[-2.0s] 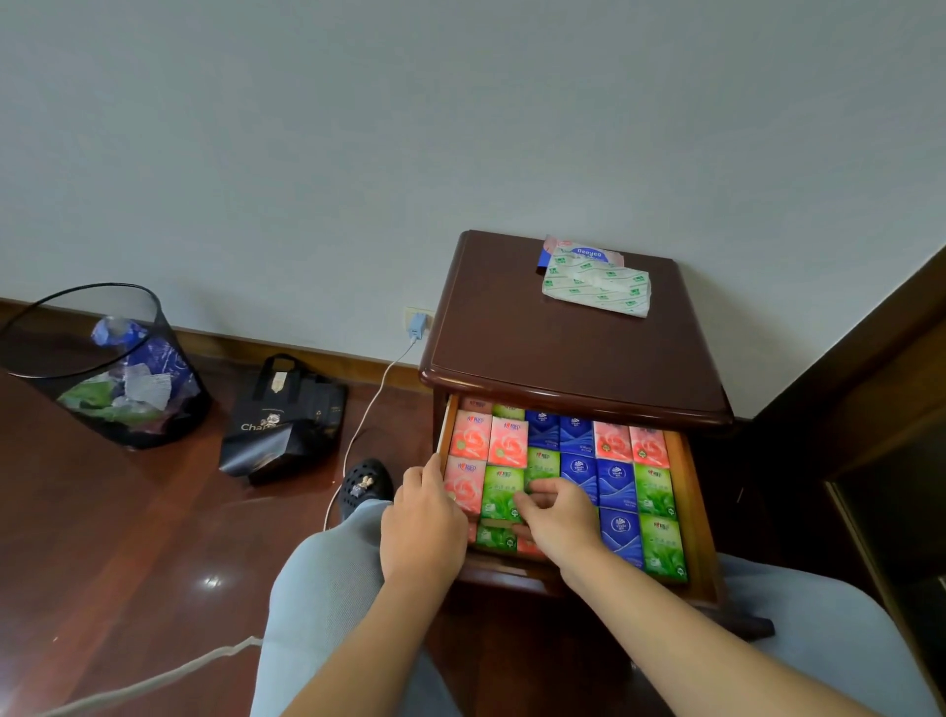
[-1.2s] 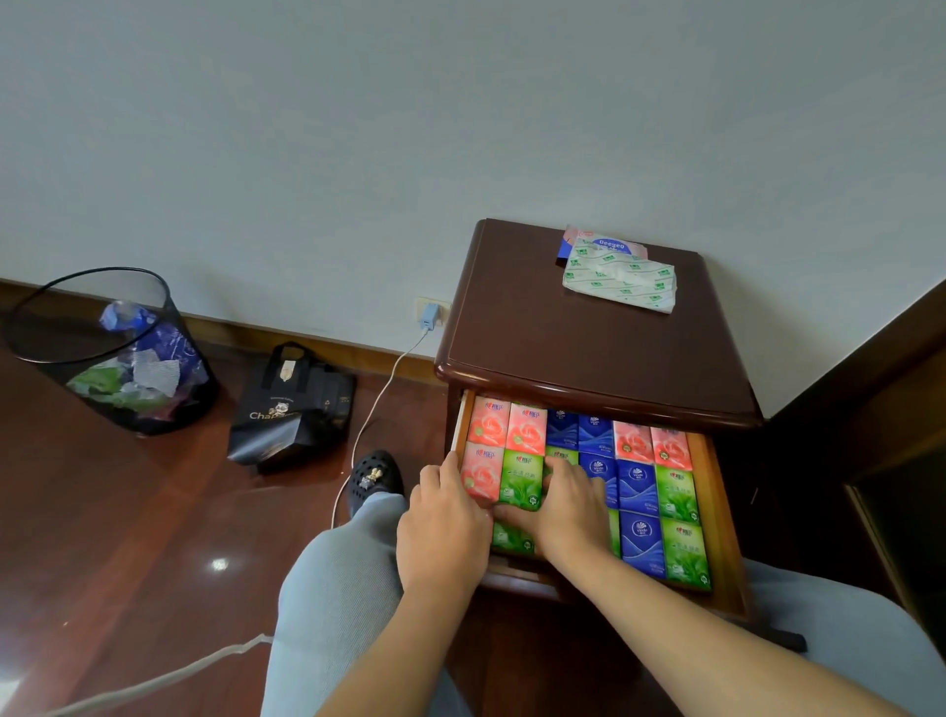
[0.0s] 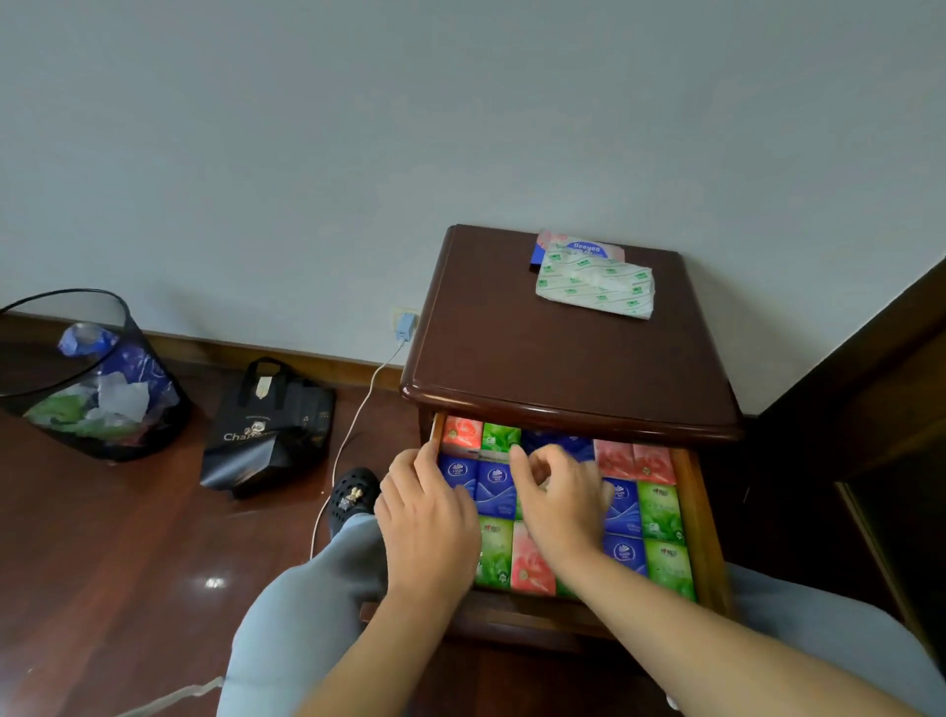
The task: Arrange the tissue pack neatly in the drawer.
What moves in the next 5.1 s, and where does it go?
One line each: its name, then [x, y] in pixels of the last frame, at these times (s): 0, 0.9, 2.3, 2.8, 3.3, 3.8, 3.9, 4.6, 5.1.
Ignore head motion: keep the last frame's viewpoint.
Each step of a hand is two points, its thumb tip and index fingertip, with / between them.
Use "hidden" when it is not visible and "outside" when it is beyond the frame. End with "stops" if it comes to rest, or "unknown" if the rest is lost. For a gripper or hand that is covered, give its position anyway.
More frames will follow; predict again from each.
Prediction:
white and green tissue pack: [594, 282] [594, 282] [595, 466] [608, 463] [596, 451] stops
blue and pink wet wipes pack: [578, 248] [578, 248] [578, 248] [578, 248] [578, 248] [578, 248] [578, 248] [578, 248] [567, 265]
left hand: [457, 492]/[433, 449] [562, 350]/[522, 309] [555, 520]/[556, 469] [571, 518]/[583, 474] [566, 497]/[574, 444] [577, 500]/[585, 470] [579, 473]/[588, 456] [559, 343]/[537, 306] [555, 330]/[522, 286]
right hand: [514, 448]/[529, 473] [588, 307]/[628, 260] [626, 507]/[626, 450] [648, 534]/[634, 490] [627, 508]/[630, 455] [641, 503]/[623, 479] [655, 481]/[644, 467] [580, 311]/[621, 267] [563, 284]/[581, 259]

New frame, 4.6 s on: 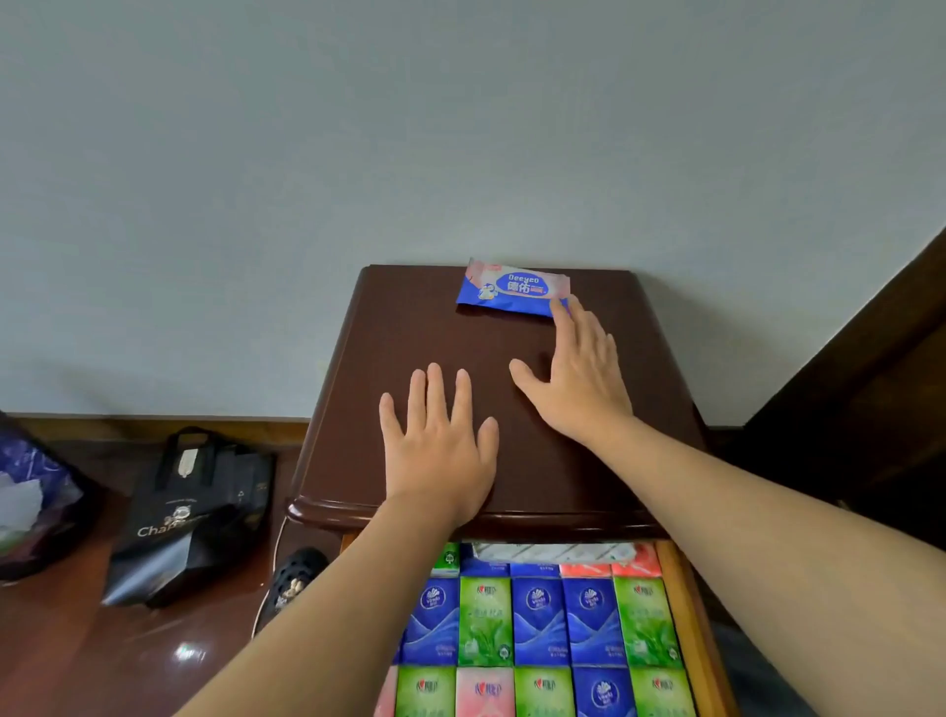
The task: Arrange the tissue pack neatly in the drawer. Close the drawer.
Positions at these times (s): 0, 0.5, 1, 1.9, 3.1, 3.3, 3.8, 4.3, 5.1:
blue and pink wet wipes pack: [514, 288] [498, 305] [544, 536] [426, 700] outside outside outside outside hidden
wooden drawer full of pocket tissues: [525, 650] [525, 650] [525, 650] [525, 650] [519, 690] [521, 678] [518, 631] [513, 575] [510, 524]
left hand: [489, 416]/[461, 366] [483, 398]/[439, 344] [525, 554]/[516, 493] outside/[387, 643] outside outside outside outside/[441, 642] [460, 652]/[448, 548]
right hand: [516, 364]/[560, 304] [495, 330]/[515, 295] [587, 568]/[557, 507] outside/[446, 620] outside outside outside outside/[623, 645] [571, 641]/[592, 548]

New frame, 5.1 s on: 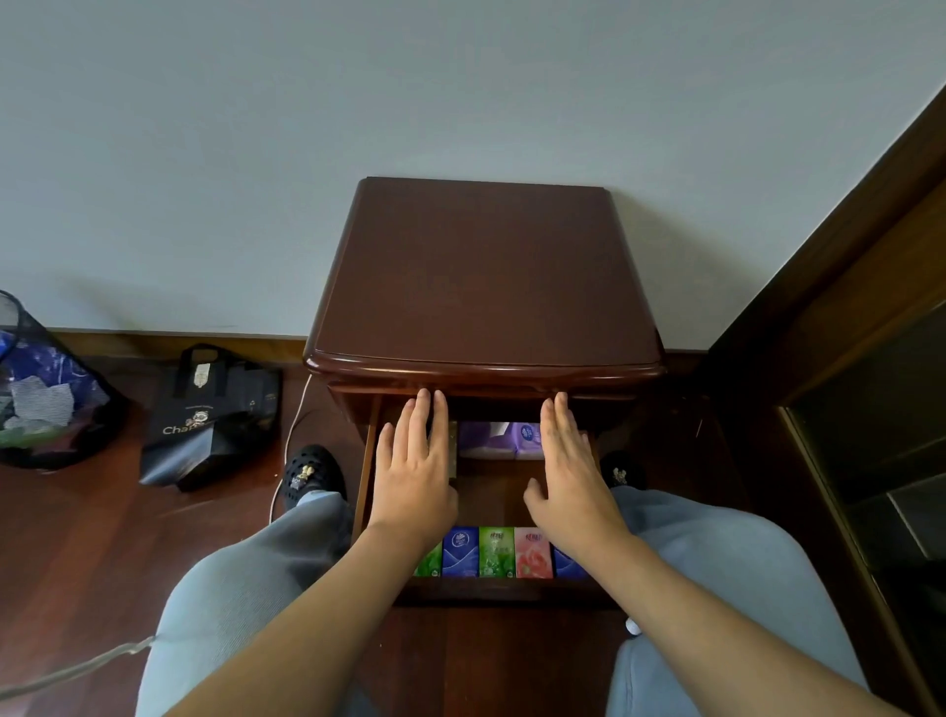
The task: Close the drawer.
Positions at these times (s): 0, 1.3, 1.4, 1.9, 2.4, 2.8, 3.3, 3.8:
wooden drawer with tissue box and packs: [488, 510] [481, 500] [481, 501] [484, 493] [484, 471] [484, 454] [487, 447] [485, 441]
left hand: [445, 477]/[436, 394] [426, 602]/[440, 577] [422, 620]/[438, 590] [428, 593]/[442, 567] [449, 574]/[456, 529] [452, 537]/[451, 463] [462, 505]/[453, 436] [469, 507]/[458, 438]
right hand: [532, 473]/[551, 399] [548, 601]/[555, 565] [547, 601]/[554, 568] [551, 569]/[556, 540] [542, 534]/[551, 522] [524, 543]/[535, 477] [518, 500]/[536, 438] [513, 513]/[522, 452]

